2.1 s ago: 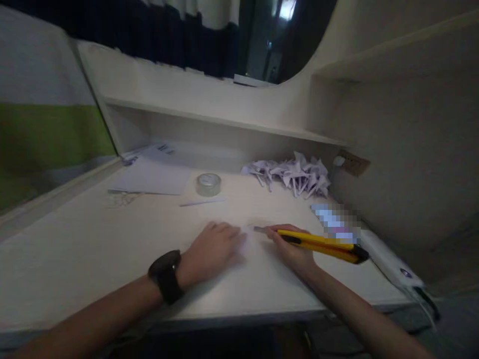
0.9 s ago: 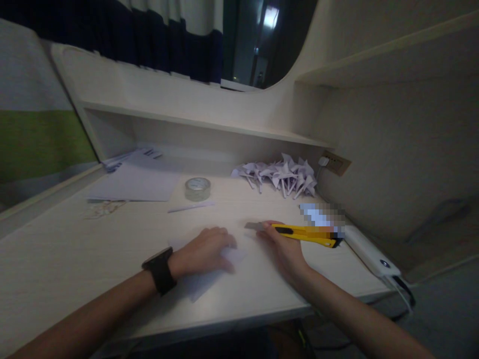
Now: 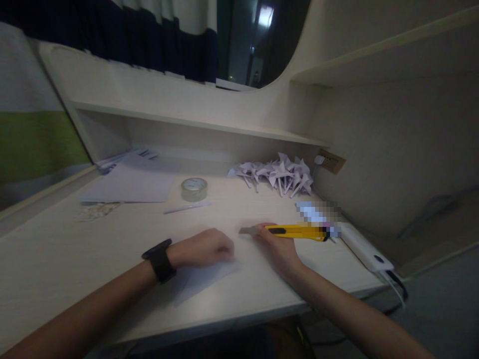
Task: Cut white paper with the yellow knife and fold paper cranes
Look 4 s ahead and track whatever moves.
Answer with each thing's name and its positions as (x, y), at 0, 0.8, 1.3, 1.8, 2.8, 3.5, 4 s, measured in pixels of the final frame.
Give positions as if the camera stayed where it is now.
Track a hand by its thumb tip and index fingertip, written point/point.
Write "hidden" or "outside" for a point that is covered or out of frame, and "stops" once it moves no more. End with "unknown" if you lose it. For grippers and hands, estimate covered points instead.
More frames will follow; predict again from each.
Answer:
yellow utility knife: (288, 231) (288, 232) (284, 248) (281, 249) (295, 249) (298, 251) (298, 253)
folded white paper triangle: (204, 276) (188, 248) (186, 248) (185, 247) (187, 247) (185, 250) (188, 246)
left hand: (233, 257)/(227, 264) (231, 274)/(227, 268) (225, 269)/(229, 267) (225, 267)/(227, 267) (227, 271)/(225, 268) (225, 268)/(227, 275) (224, 267)/(225, 271)
right hand: (259, 226)/(261, 226) (259, 228)/(261, 228) (257, 243)/(258, 240) (255, 245)/(257, 242) (267, 241)/(270, 238) stops

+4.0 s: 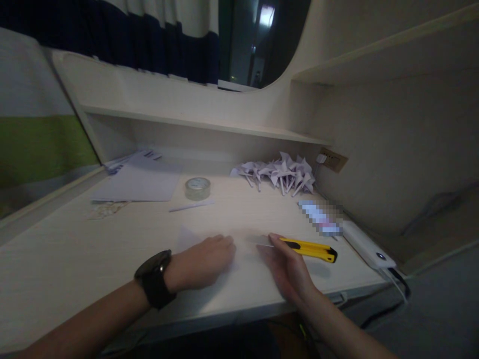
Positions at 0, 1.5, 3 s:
yellow utility knife: (299, 249) (297, 247) (295, 227)
folded white paper triangle: (193, 242) (194, 294) (224, 251)
left hand: (228, 262)/(229, 266) (231, 259)/(228, 258) (229, 254)/(229, 250)
right hand: (273, 238)/(274, 236) (273, 237)/(275, 236) (271, 221)/(274, 219)

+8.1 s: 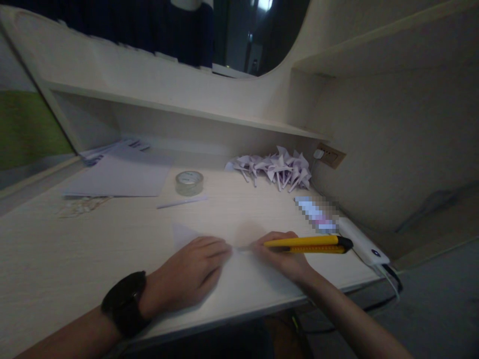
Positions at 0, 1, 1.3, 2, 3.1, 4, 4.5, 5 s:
left hand: (222, 269)/(237, 258) (224, 272)/(240, 259) (221, 275)/(238, 260) (226, 275)/(237, 261) stops

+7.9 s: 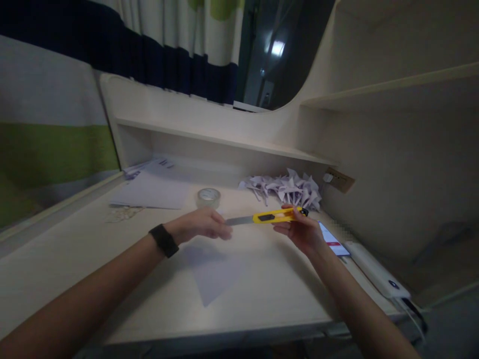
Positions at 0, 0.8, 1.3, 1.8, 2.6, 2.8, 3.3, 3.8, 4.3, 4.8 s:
yellow utility knife: (271, 216) (262, 232) (274, 226) (276, 230) (275, 230) (275, 231) (272, 228) (288, 232) stops
left hand: (235, 233)/(230, 238) (228, 223)/(227, 229) (141, 208)/(140, 214) (140, 208)/(141, 214) (141, 205)/(144, 209) (138, 210)/(141, 212) (198, 227)/(199, 233) (242, 233)/(236, 233) (239, 232)/(231, 233) (239, 229)/(235, 239)
right hand: (291, 211)/(282, 208) (273, 243)/(273, 236) (277, 236)/(286, 238) (278, 237)/(287, 240) (278, 237)/(287, 241) (278, 237)/(287, 242) (263, 232)/(262, 230) (248, 234)/(242, 232) (241, 232)/(241, 234) (243, 230)/(238, 230)

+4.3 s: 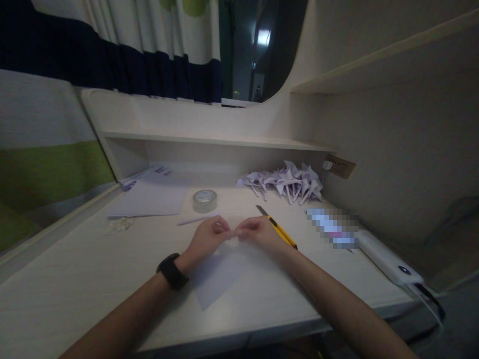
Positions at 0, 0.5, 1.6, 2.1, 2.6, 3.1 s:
left hand: (235, 231)/(227, 233) (234, 228)/(232, 239) (235, 231)/(231, 240) (234, 229)/(233, 242) (232, 236)/(232, 243) (229, 231)/(232, 237)

